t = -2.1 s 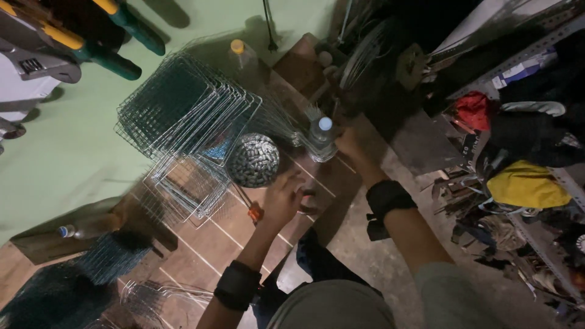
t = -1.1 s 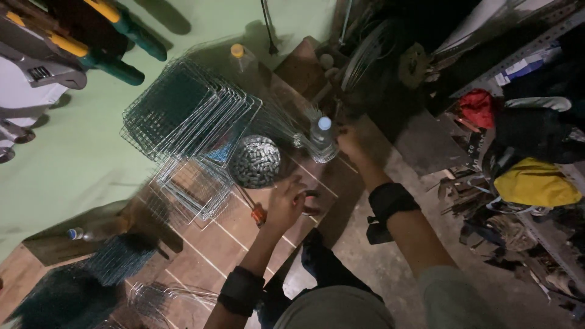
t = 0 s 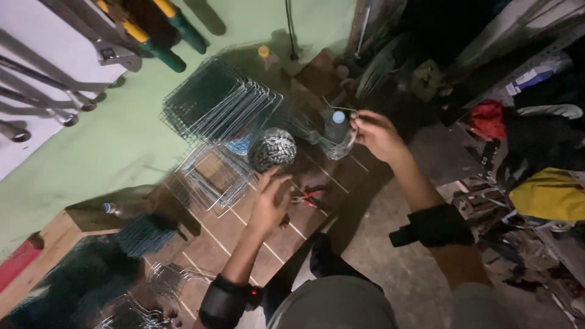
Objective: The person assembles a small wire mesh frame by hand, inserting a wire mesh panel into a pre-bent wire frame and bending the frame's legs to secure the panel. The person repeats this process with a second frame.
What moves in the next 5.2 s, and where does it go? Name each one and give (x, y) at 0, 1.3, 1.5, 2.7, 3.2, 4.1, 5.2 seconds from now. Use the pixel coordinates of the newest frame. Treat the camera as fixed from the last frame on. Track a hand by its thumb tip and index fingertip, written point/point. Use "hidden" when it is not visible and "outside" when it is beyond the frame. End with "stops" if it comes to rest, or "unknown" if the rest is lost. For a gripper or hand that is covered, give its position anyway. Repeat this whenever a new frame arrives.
U-shaped bent wire frame: (344, 123) (183, 241) (155, 226) (192, 192) (198, 211) (205, 220) (209, 224)
left hand: (291, 193)/(290, 176) (167, 260)/(170, 251) (145, 256)/(146, 248) (155, 237)/(150, 231) (167, 236)/(163, 230) (159, 241)/(153, 236) (142, 235)/(138, 233)
right hand: (360, 121)/(355, 119) (188, 224)/(177, 211) (187, 221)/(173, 197) (208, 197)/(203, 191) (218, 213)/(214, 207) (226, 221)/(221, 217) (229, 224)/(224, 219)

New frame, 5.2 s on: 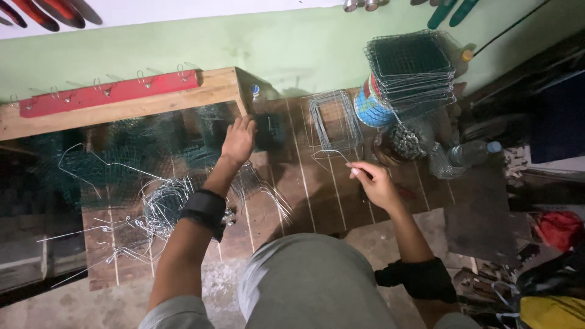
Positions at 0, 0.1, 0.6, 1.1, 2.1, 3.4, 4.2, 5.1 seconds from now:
U-shaped bent wire frame: (334, 159) (333, 159) (336, 159) (335, 158) (296, 145) (255, 145) (243, 148) (249, 149)
small green wire mesh panel: hidden hidden (244, 121) (246, 109) (246, 169) (216, 164) (246, 157) (250, 154)
left hand: (255, 131)/(253, 127) (254, 131)/(253, 127) (251, 126)/(252, 126) (252, 117)/(254, 106) (253, 180)/(252, 180) (218, 181)/(196, 162) (225, 172)/(226, 161) (228, 175)/(227, 163)
right hand: (353, 170)/(349, 164) (354, 170)/(349, 164) (356, 172)/(351, 165) (356, 171)/(350, 165) (321, 153)/(315, 150) (274, 151)/(270, 157) (269, 162)/(264, 150) (273, 163)/(269, 151)

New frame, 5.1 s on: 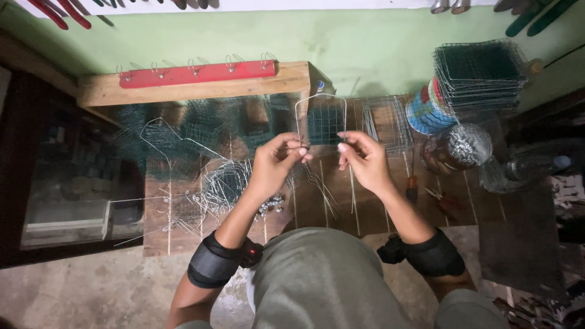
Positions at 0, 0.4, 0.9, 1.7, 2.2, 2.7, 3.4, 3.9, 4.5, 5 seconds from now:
U-shaped bent wire frame: (323, 131) (325, 129) (323, 131) (323, 131) (320, 131) (321, 141) (323, 141) (320, 143) (317, 143) (317, 138)
small green wire mesh panel: (323, 135) (326, 136) (324, 139) (323, 139) (321, 140) (323, 150) (324, 150) (321, 152) stops
left hand: (301, 150)/(302, 140) (303, 158)/(303, 143) (303, 157)/(303, 148) (298, 158)/(300, 148) (297, 160)/(300, 151) (299, 167)/(306, 159) (303, 168)/(309, 163) (300, 162)/(300, 160) (292, 159)/(289, 159) (291, 155)/(289, 155)
right hand: (341, 148)/(339, 137) (345, 146)/(344, 137) (344, 147)/(344, 133) (343, 146)/(349, 134) (345, 147)/(343, 143) (344, 156)/(343, 155) (344, 154)/(346, 155) (338, 155)/(341, 153) (346, 152)/(343, 146) (347, 149)/(343, 143)

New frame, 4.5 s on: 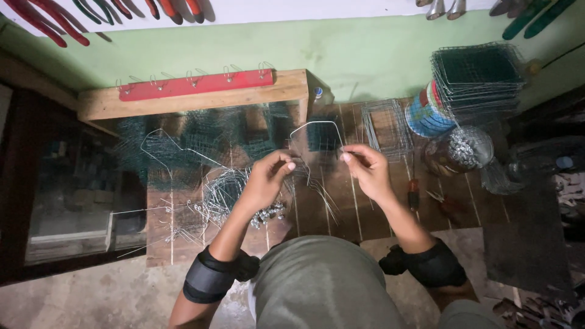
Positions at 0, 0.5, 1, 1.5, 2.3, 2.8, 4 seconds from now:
U-shaped bent wire frame: (317, 149) (317, 144) (319, 142) (328, 144) (345, 132) (335, 119) (322, 118)
small green wire mesh panel: (318, 157) (318, 155) (321, 152) (328, 148) (345, 134) (336, 118) (323, 116)
left hand: (293, 166)/(290, 166) (292, 162)/(290, 162) (303, 162)/(302, 162) (310, 162)/(306, 155) (321, 158)/(321, 126) (312, 149)/(308, 117) (302, 149)/(297, 131)
right hand: (346, 157)/(343, 151) (347, 154)/(343, 148) (354, 158)/(344, 151) (347, 165)/(346, 160) (362, 143)/(360, 139) (353, 127)/(350, 120) (343, 130)/(339, 122)

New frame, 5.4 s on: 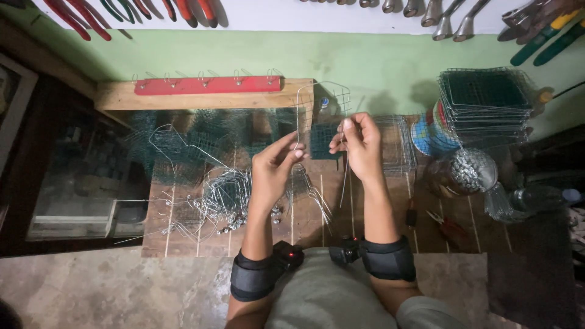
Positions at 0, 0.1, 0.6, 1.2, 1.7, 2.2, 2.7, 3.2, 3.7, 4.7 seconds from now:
left hand: (298, 151)/(297, 133) (296, 151)/(295, 133) (288, 146)/(290, 141) (287, 145)/(283, 133) (288, 145)/(288, 138) (287, 147)/(287, 137) (288, 147)/(289, 138) (292, 146)/(294, 139) stops
right hand: (347, 121)/(344, 125) (349, 120)/(344, 125) (336, 128)/(341, 128) (335, 135)/(337, 117) (335, 138)/(334, 121) (333, 141)/(340, 114) (334, 137)/(336, 120) (337, 134)/(341, 114) stops

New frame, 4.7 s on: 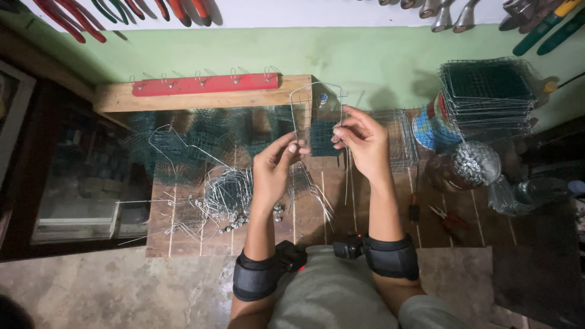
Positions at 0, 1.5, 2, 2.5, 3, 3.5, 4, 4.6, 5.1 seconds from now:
U-shaped bent wire frame: (318, 118) (319, 119) (318, 119) (319, 119) (320, 124) (315, 133) (329, 111) (323, 117) (331, 113)
small green wire mesh panel: (319, 116) (320, 117) (319, 117) (320, 118) (322, 124) (319, 132) (331, 109) (326, 116) (334, 111)
left hand: (293, 145)/(296, 134) (293, 146)/(296, 136) (292, 145)/(294, 135) (292, 145)/(296, 136) (298, 151)/(300, 140) (300, 172)/(321, 146) (302, 140)/(293, 117) (303, 154)/(317, 129) (310, 139)/(307, 132)
right hand: (338, 129)/(344, 107) (338, 129)/(338, 117) (337, 131)/(338, 120) (338, 130)/(339, 121) (341, 130)/(342, 122) (332, 137)/(332, 132) (347, 120)/(350, 115) (343, 123)/(343, 117) (350, 121)/(352, 113)

